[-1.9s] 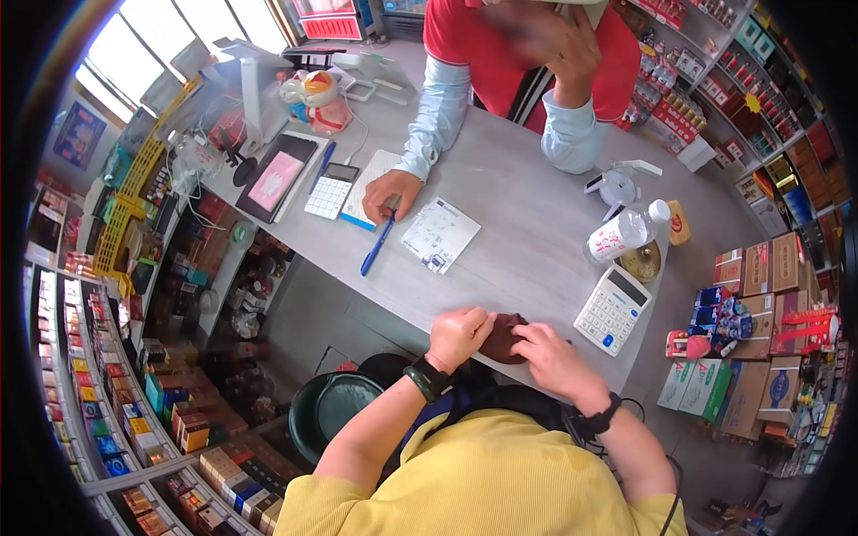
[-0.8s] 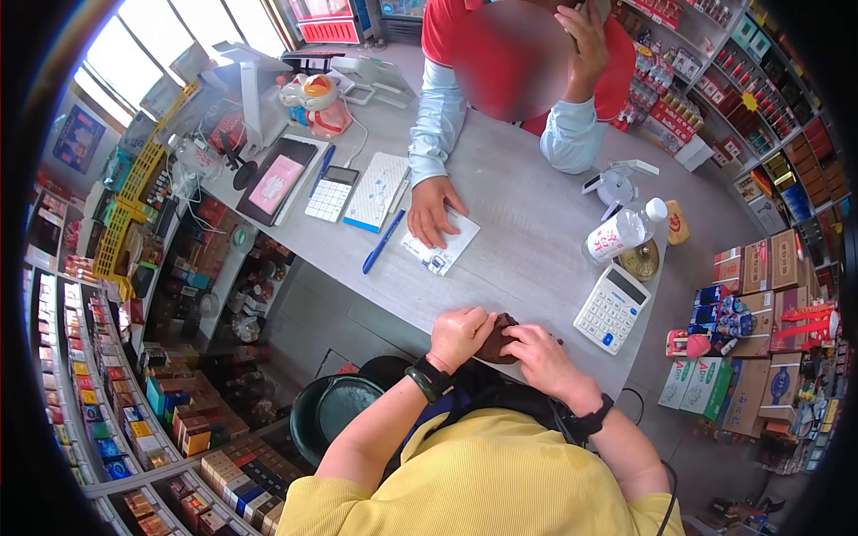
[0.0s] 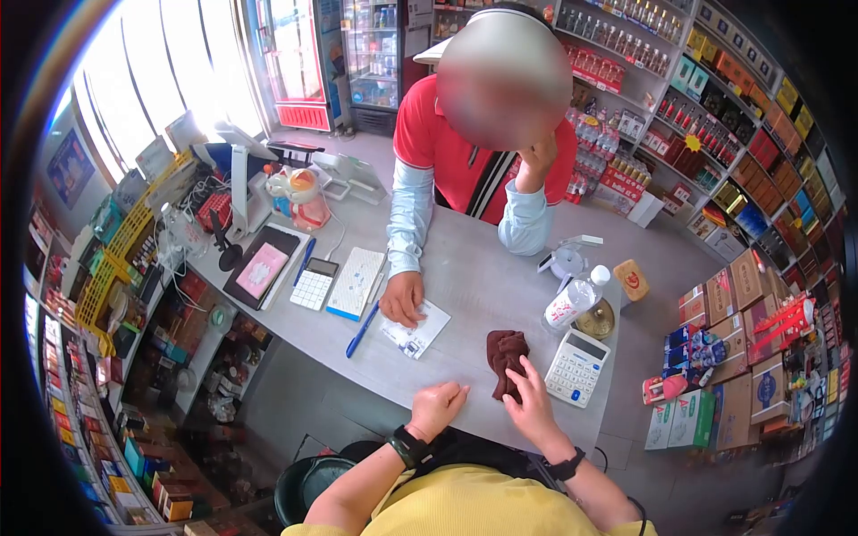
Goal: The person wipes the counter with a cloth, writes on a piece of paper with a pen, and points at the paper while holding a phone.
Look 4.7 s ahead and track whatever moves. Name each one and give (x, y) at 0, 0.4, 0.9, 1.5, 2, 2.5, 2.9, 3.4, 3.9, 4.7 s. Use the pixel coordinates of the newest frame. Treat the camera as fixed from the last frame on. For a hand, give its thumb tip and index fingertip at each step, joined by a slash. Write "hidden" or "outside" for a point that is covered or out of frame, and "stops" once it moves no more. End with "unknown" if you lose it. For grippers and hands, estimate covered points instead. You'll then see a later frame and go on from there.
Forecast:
left hand: (467, 389)/(451, 400) (450, 383)/(435, 393) stops
right hand: (507, 397)/(511, 371) (548, 397)/(543, 410) stops

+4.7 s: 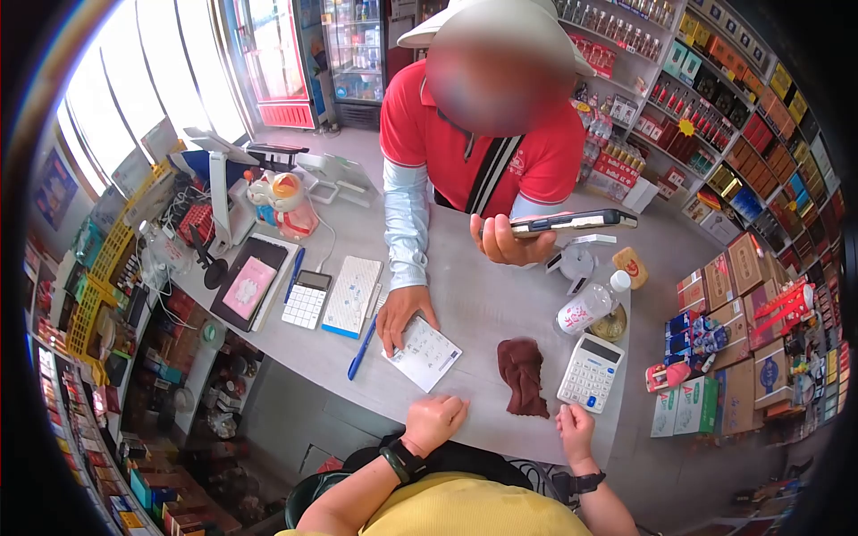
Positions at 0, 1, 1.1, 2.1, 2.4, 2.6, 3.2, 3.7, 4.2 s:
white note paper: (422, 354) (422, 354) (422, 354) (420, 350) (420, 348) (419, 347) (406, 347) stops
left hand: (467, 403)/(451, 414) (466, 403)/(451, 414) (466, 404)/(451, 414) (456, 393)/(459, 371) (438, 389)/(449, 368) (431, 388)/(441, 368) (411, 388)/(416, 375) (426, 399)/(430, 388) (427, 399)/(430, 388)

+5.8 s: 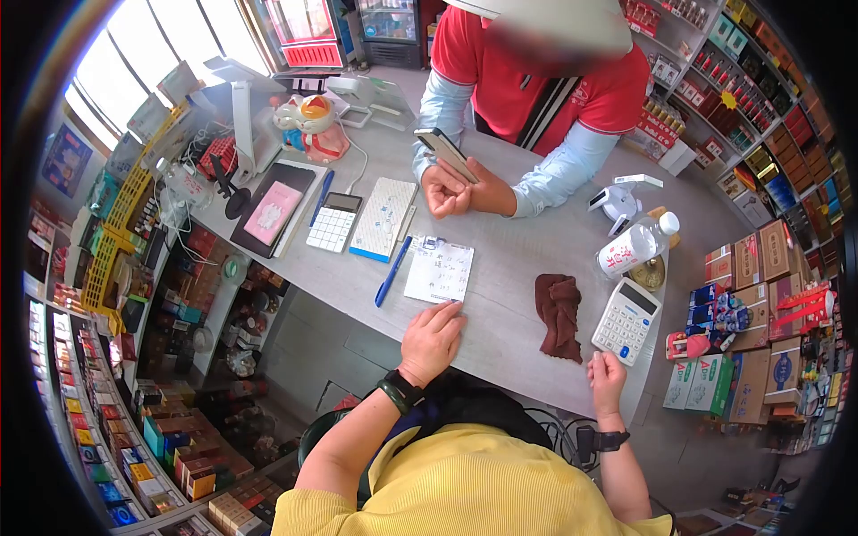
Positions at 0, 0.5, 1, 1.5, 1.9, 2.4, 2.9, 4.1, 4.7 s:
blue pen: (393, 271) (393, 271) (393, 271) (393, 271) (393, 271) (392, 270) (552, 400) (504, 308) (476, 275)

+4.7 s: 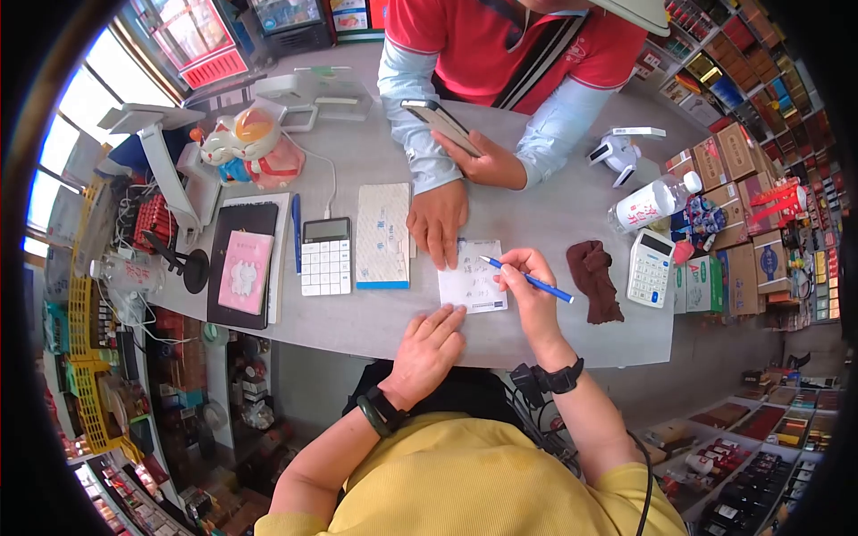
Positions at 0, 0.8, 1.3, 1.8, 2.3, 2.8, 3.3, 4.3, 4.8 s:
blue pen: (528, 279) (492, 324) (516, 257) (505, 269) (506, 268) (509, 268) (513, 267) stops
right hand: (503, 268)/(503, 264) (465, 313)/(470, 310) (484, 250)/(487, 248) (474, 254)/(481, 254) (477, 254)/(482, 254) (480, 254)/(485, 253) (484, 254)/(489, 255) stops

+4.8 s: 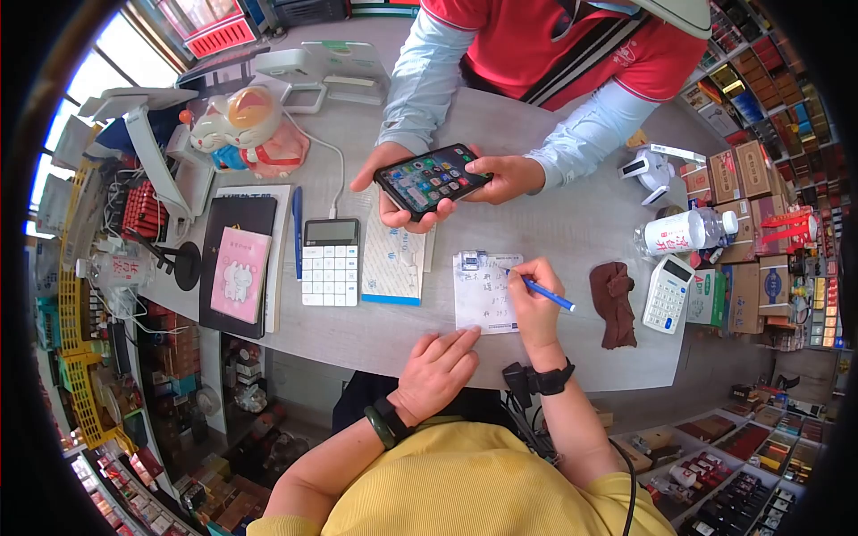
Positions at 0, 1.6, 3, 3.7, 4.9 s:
blue pen: (542, 291) (549, 289) (556, 291) (579, 280) (567, 406)
right hand: (511, 271)/(517, 274) (518, 268)/(523, 271) (526, 270)/(530, 275) (555, 264)/(558, 265) (590, 402)/(581, 401)

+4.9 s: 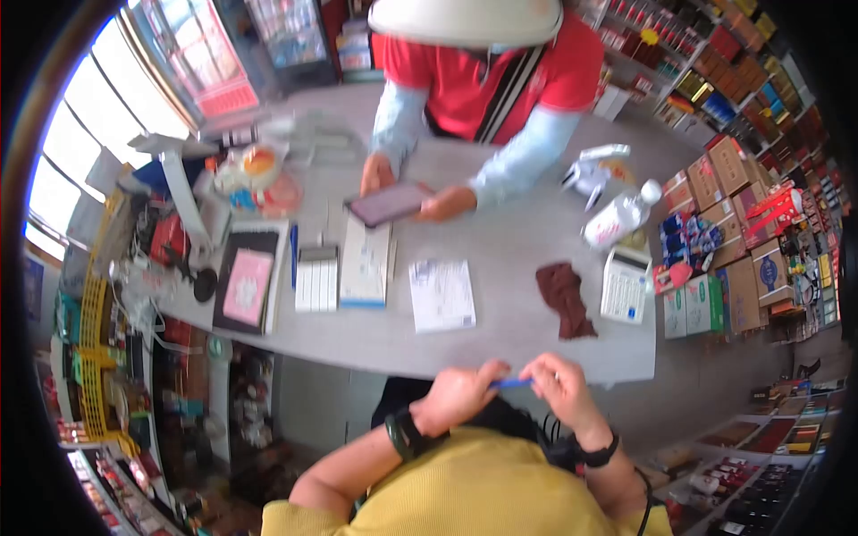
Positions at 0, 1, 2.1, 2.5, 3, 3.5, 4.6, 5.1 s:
blue pen: (515, 382) (544, 393) (533, 311) (518, 304) (500, 302) (487, 305) stops
left hand: (496, 380)/(500, 360) (530, 408)/(515, 404) (455, 365)/(438, 367) (454, 361)/(436, 368) stops
right hand: (530, 371)/(525, 374) (564, 385)/(556, 388) (559, 339)/(560, 332) (524, 343)/(518, 334) (507, 348)/(498, 334) (510, 341)/(503, 331) stops

